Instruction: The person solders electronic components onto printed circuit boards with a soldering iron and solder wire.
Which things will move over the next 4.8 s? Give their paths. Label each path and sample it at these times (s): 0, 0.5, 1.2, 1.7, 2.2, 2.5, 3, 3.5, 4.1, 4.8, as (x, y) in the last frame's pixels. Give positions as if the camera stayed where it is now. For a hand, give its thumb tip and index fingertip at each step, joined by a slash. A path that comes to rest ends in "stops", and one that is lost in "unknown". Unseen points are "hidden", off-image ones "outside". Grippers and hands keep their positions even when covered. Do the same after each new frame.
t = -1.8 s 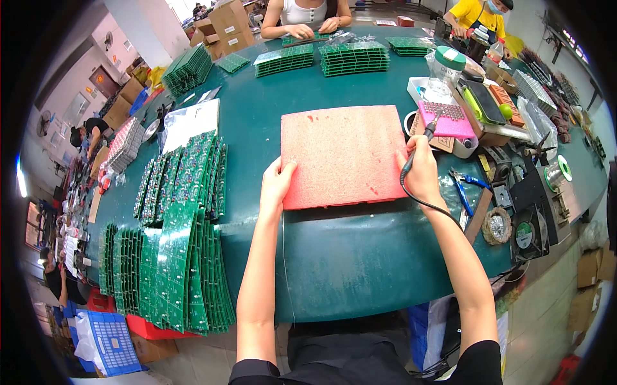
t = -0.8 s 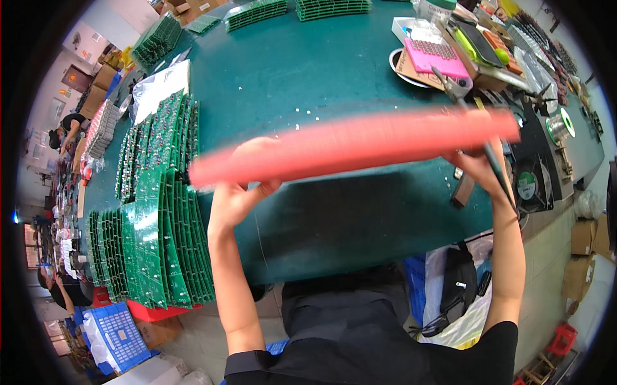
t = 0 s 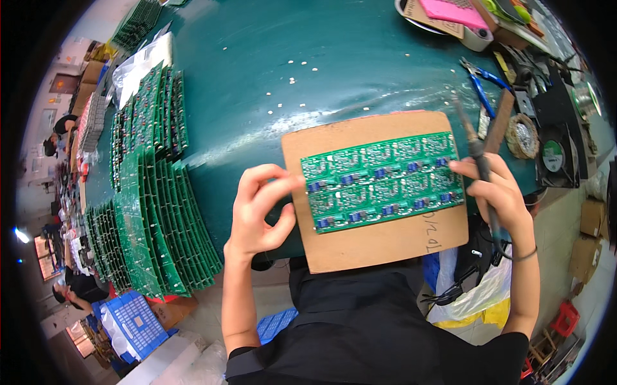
soldering iron: (479, 164) (380, 206) (358, 209) (393, 202) (415, 198) (426, 195) (432, 196) (454, 191) (488, 188) (501, 185)
thin solder wire: (282, 186) (299, 166) (317, 164) (331, 163) (349, 157) (360, 154) (380, 150) (400, 146) hidden hidden
left hand: (287, 202)/(297, 181) (292, 167)/(292, 162) (305, 173)/(305, 166) (328, 166)/(325, 157) (331, 167)/(332, 160) (350, 159)/(349, 153) (365, 160)/(367, 152) (394, 151)/(393, 143) (401, 150)/(404, 140) (424, 148)/(425, 139)
right hand: (472, 194)/(476, 188) (389, 229)/(387, 198) (362, 226)/(359, 200) (400, 218)/(398, 192) (421, 215)/(419, 192) (433, 212)/(432, 189) (439, 210)/(437, 191) (459, 204)/(457, 185) (498, 203)/(491, 184) (510, 197)/(507, 180)

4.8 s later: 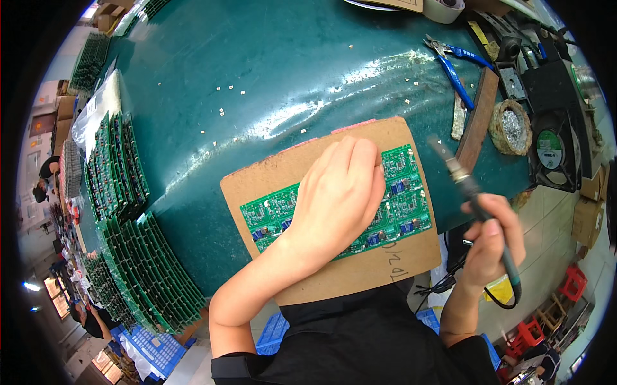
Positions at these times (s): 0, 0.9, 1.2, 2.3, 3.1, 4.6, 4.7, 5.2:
soldering iron: (478, 203) (418, 218) (512, 215) (309, 292) (342, 287) (412, 269) (413, 268) (446, 255)
left hand: (375, 169)/(373, 161) (324, 176)/(322, 171) (259, 216)/(251, 209) (261, 245)/(258, 246) (288, 239)/(284, 239) (347, 218)/(345, 214) (350, 219)/(348, 216) (382, 210)/(381, 204)
right hand: (489, 220)/(486, 196) (423, 228)/(425, 211) (510, 197)/(516, 184) (315, 297)/(304, 289) (345, 293)/(343, 283) (416, 277)/(418, 264) (416, 277)/(419, 264) (451, 266)/(454, 251)

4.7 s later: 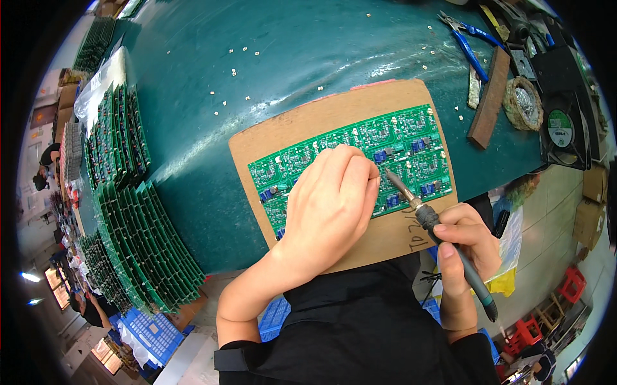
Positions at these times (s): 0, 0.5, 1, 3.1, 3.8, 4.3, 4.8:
soldering iron: (438, 231) (473, 220) (493, 214) (531, 116) hidden hidden hidden
thin solder wire: hidden hidden hidden hidden (187, 50) (240, 63) (244, 50)
left hand: (368, 180)/(368, 174) (403, 171)/(403, 162) (399, 171)/(405, 170) (64, 282)/(127, 265) unknown
right hand: (441, 241)/(444, 226) (474, 233)/(477, 217) (494, 223)/(495, 207) (537, 143)/(534, 119) outside outside outside

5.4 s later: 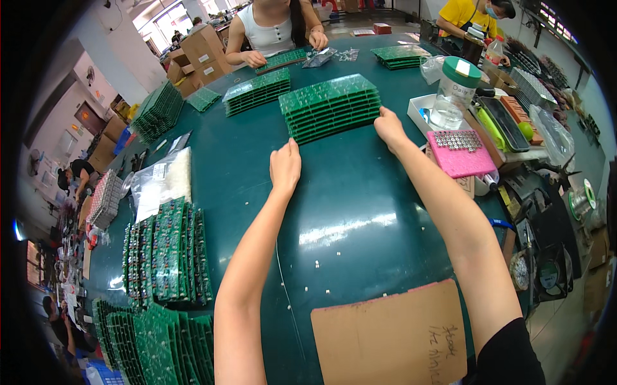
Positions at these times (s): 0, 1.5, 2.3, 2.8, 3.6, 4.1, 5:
pink foam pad with cardboard backing: (390, 339) (390, 339) (425, 345) (349, 159) (342, 176) (404, 356) (391, 348)
thin solder wire: (282, 279) hidden hidden hidden (280, 306) hidden hidden
green circuit board panel: (328, 92) (353, 194) (353, 194) hidden hidden (402, 330) (397, 349)
stack of green circuit boards: (331, 111) (356, 233) stops
left hand: (292, 139)/(295, 152) (285, 258)/(284, 243) outside/(255, 349) (257, 178)/(260, 172) (268, 197)/(272, 196) (315, 350)/(311, 342) outside/(305, 378)
right hand: (379, 119)/(376, 107) (411, 236)/(419, 201) (536, 332)/(553, 300) (419, 137)/(415, 140) (404, 153)/(401, 152) (477, 319)/(484, 307) (523, 311)/(526, 293)

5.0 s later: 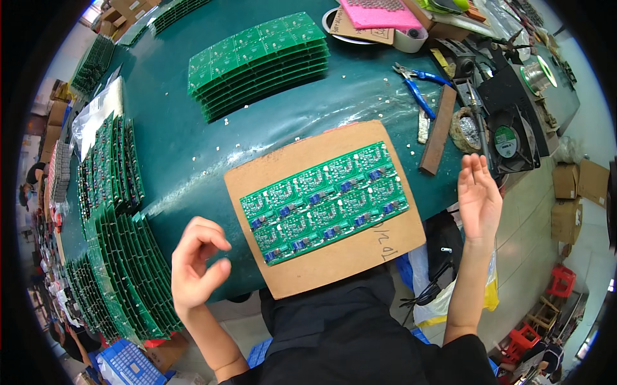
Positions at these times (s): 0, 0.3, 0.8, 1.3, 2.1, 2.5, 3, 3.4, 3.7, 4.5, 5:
soldering iron: (479, 125) (493, 135) (314, 228) (289, 231) (321, 221) (342, 212) (352, 207) (395, 194) (388, 193) (395, 189) (419, 185)
thin solder wire: hidden (236, 260) (244, 217) (255, 219) (282, 203) (281, 203) (313, 186) (311, 188) hidden hidden hidden
left hand: (221, 255)/(222, 243) (190, 215)/(196, 213) (241, 209)/(232, 204) (247, 209)/(240, 205) (271, 197)/(266, 193) (271, 198)/(269, 192) (298, 185)/(295, 179) (302, 182)/(301, 174) (324, 176)/(325, 166) (328, 175)/(329, 166) (322, 179)/(327, 169)
right hand: (481, 175)/(482, 156) (519, 168)/(510, 161) (333, 259)/(355, 238) (308, 256)/(319, 238) (338, 241)/(352, 229) (358, 238)/(374, 223) (368, 227)/(383, 215) (409, 217)/(425, 207) (400, 215)/(415, 205) (408, 210)/(424, 201) (429, 201)/(442, 195)

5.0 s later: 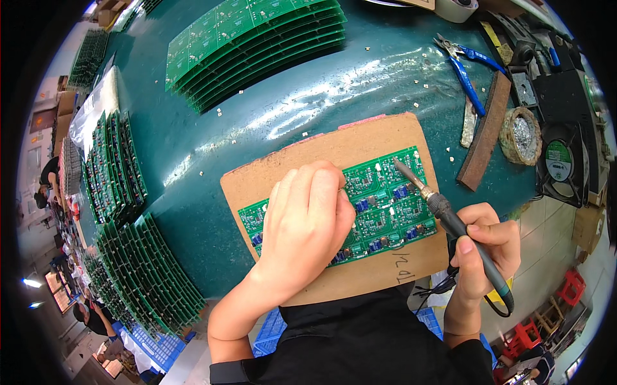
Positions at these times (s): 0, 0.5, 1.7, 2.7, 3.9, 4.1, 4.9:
soldering iron: (452, 222) (450, 220) (317, 301) (346, 295) (419, 281) (417, 275) (452, 262)
left hand: (332, 191)/(337, 183) (377, 169)/(378, 165) (255, 250)/(251, 250) (289, 242)/(285, 240) (342, 230)/(340, 227) (353, 224)/(351, 222) (389, 212)/(392, 205)
right hand: (459, 238)/(477, 233) (457, 238)/(474, 233) (322, 310)/(323, 306) (350, 305)/(355, 299) (420, 295)/(433, 285) (419, 289)/(430, 280) (456, 277)/(464, 267)

